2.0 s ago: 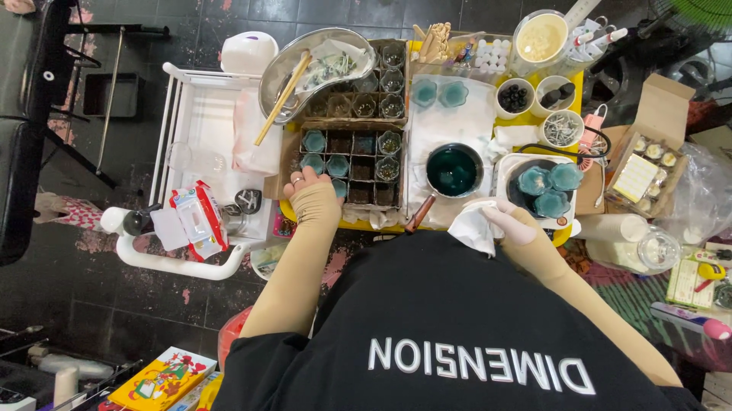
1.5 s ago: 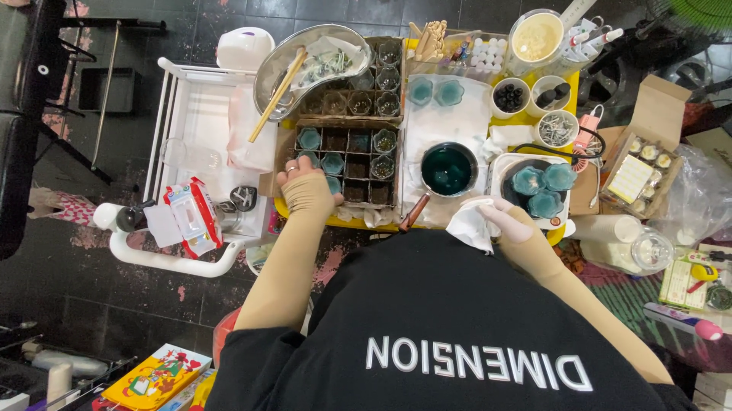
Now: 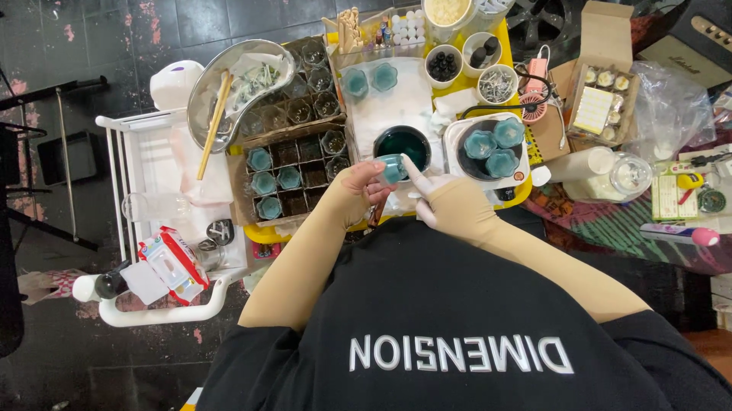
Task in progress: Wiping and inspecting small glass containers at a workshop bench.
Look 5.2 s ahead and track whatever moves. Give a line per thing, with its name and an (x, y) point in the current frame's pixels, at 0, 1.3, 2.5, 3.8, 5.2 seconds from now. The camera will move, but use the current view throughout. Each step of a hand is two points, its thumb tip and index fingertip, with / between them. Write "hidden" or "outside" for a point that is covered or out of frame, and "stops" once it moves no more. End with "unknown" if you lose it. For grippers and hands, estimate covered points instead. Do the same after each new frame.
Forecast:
teal faceted glass candle holder: (392, 169) (384, 175) (391, 174) (386, 190) (386, 173)
crumpled white wipe: (421, 207) (431, 211) (430, 202) (419, 170) (410, 177)
left hand: (378, 163)/(384, 164) (380, 186)/(381, 160) (385, 196)/(391, 170) (378, 204)/(382, 170) (385, 193)/(373, 165)
right hand: (420, 201)/(408, 152) (428, 207)/(425, 169) (425, 194)/(418, 161) (429, 161)/(417, 143) (418, 191)/(414, 154)

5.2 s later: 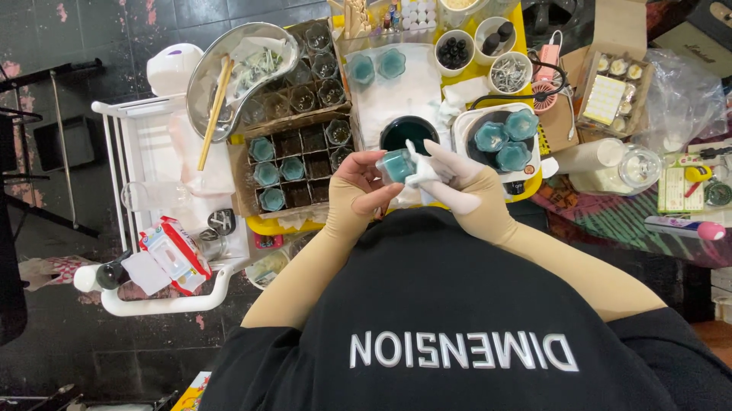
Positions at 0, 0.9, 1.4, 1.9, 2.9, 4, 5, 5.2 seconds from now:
teal faceted glass candle holder: (397, 166) (399, 177) (407, 185) (402, 185) (403, 166) (435, 185) hidden hidden
crumpled white wipe: (422, 169) (432, 175) (440, 185) (436, 165) (440, 191) (423, 175) (501, 183) (501, 182)
left hand: (396, 185)/(383, 156) (379, 174)/(403, 159) (392, 182)/(406, 168) (386, 180)/(413, 166) (401, 188)/(394, 157) (421, 205)/(431, 170) (423, 71)/(430, 61) (420, 77)/(430, 53)
right hand: (430, 184)/(426, 146) (443, 175)/(431, 153) (434, 175)/(421, 168) (443, 158)/(431, 157) (458, 165)/(435, 170) (433, 197)/(434, 159) (506, 173)/(487, 183) (503, 174)/(485, 181)

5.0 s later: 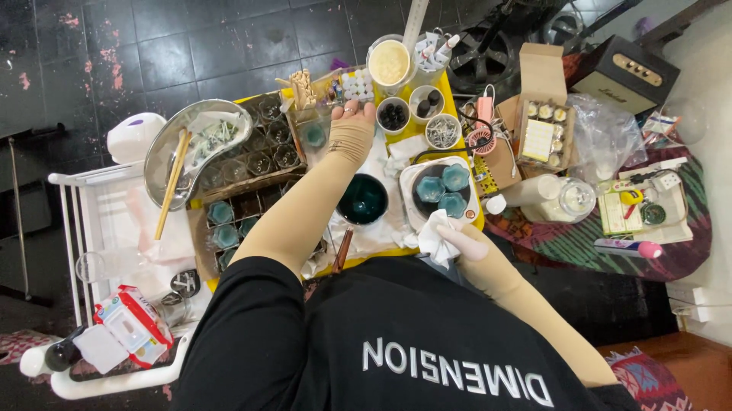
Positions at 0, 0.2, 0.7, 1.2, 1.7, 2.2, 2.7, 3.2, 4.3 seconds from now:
teal faceted glass candle holder: (248, 225) (248, 225) (248, 225) (248, 225) (249, 230) (280, 242) (328, 221) (327, 222) (311, 215)
crumpled white wipe: (438, 237) (439, 236) (409, 239) (397, 243) (405, 241) (385, 257) (367, 272) (353, 260) (371, 260)
left hand: (366, 126)/(370, 117) (362, 133)/(368, 112) (258, 228)/(243, 220) (269, 234)/(241, 228) (267, 241)/(239, 233) (275, 244)/(281, 223) (336, 229)/(317, 211) (339, 231)/(322, 213) (313, 216)/(305, 208)
right hand: (441, 229)/(426, 238) (439, 228)/(425, 235) (413, 234)/(401, 239) (401, 241)/(389, 247) (422, 243)/(400, 236) (374, 256)/(367, 257) (354, 270)/(353, 211) (343, 258)/(349, 206) (369, 260)/(367, 216)

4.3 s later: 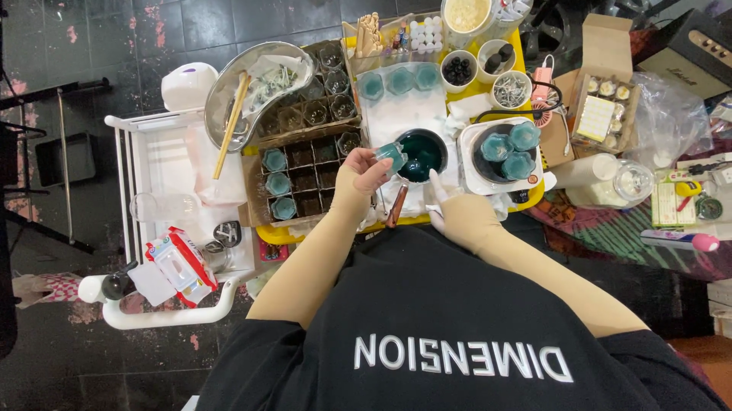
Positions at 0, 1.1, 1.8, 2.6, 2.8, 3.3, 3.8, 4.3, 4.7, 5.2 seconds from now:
teal faceted glass candle holder: (390, 156) (408, 165) (408, 162) (416, 168) (417, 172) (418, 173) (404, 162) (408, 160) (401, 171) (389, 176)
crumpled white wipe: (436, 213) (447, 203) (474, 188) (463, 189) (460, 191) (462, 192) (467, 195) (476, 195) (451, 208) (449, 208)
left hand: (387, 161)/(377, 155) (402, 183)/(396, 156) (404, 182)/(395, 156) (416, 191)/(407, 161) (418, 192)/(409, 163) (421, 193)/(415, 167) (408, 182)/(394, 159) (411, 177)/(396, 154) (385, 166)/(406, 165) (373, 164)/(402, 161)
right hand: (434, 213)/(436, 170) (443, 190)/(423, 163) (470, 167)/(437, 168) (458, 168)/(431, 171) (457, 169)/(435, 172) (459, 170)/(457, 199) (468, 166)/(426, 159) (481, 168)/(438, 168) (446, 205)/(442, 158) (455, 210)/(441, 172)

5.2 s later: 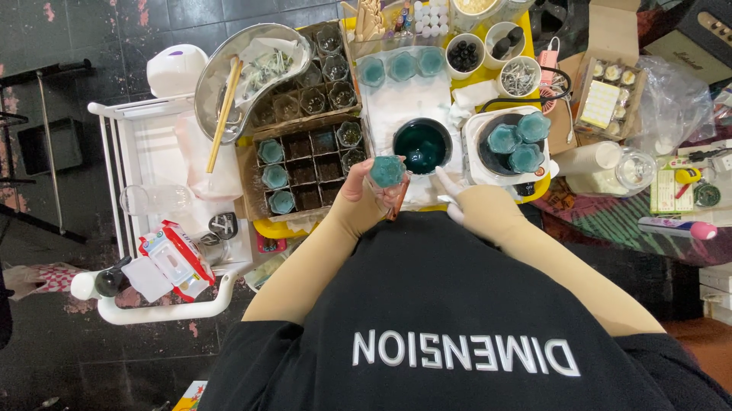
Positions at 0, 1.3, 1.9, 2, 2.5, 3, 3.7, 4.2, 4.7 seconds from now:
teal faceted glass candle holder: (387, 174) (413, 169) (418, 189) (419, 189) (417, 198) (417, 201) (375, 179) (361, 182) hidden
crumpled white wipe: (448, 203) (435, 173) (443, 184) (452, 175) (442, 205) (444, 207) (397, 182) (386, 158) (336, 187)
left hand: (370, 160)/(401, 156) (418, 189)/(408, 163) (407, 185)/(418, 176) (404, 181)/(423, 178) (408, 180)/(422, 186) (408, 181)/(427, 182) (361, 164)/(384, 159) (350, 167)/(364, 164) (338, 154)/(352, 150)
right hand: (454, 206)/(440, 166) (440, 171)/(433, 163) (447, 179)/(436, 170) (456, 161)/(442, 160) (450, 205)/(440, 192) (451, 206)/(437, 191) (407, 179)/(395, 158) (390, 149)/(374, 156) (349, 164)/(339, 151)

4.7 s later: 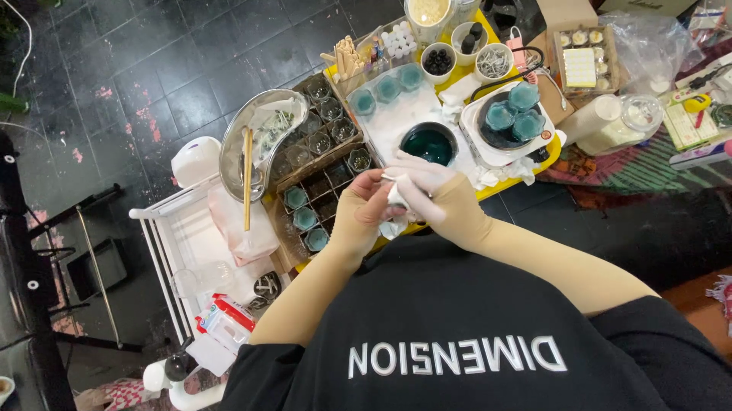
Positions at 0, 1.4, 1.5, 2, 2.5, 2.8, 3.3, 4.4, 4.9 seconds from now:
teal faceted glass candle holder: hidden (445, 177) (444, 170) (455, 172) (459, 174) (463, 175) (468, 177) (458, 158) (456, 160)
crumpled white wipe: (398, 208) (474, 141) (473, 141) (482, 154) (457, 172) (462, 176) (460, 164) (477, 131) (458, 165)
left hand: (384, 182)/(395, 175) (427, 167)/(442, 160) (427, 164)/(439, 152) (436, 170)/(443, 155) (435, 165)/(433, 149) (449, 173)/(441, 157) (469, 192)/(452, 154) (472, 178)/(445, 144) (462, 177)/(409, 137)
right hand: (404, 183)/(391, 175) (483, 128)/(444, 139) (485, 132)/(454, 141) (483, 141)/(464, 152) (464, 180)/(447, 147) (471, 162)/(448, 146) (474, 153)/(449, 146) (482, 127)/(466, 126) (469, 173)/(454, 159)

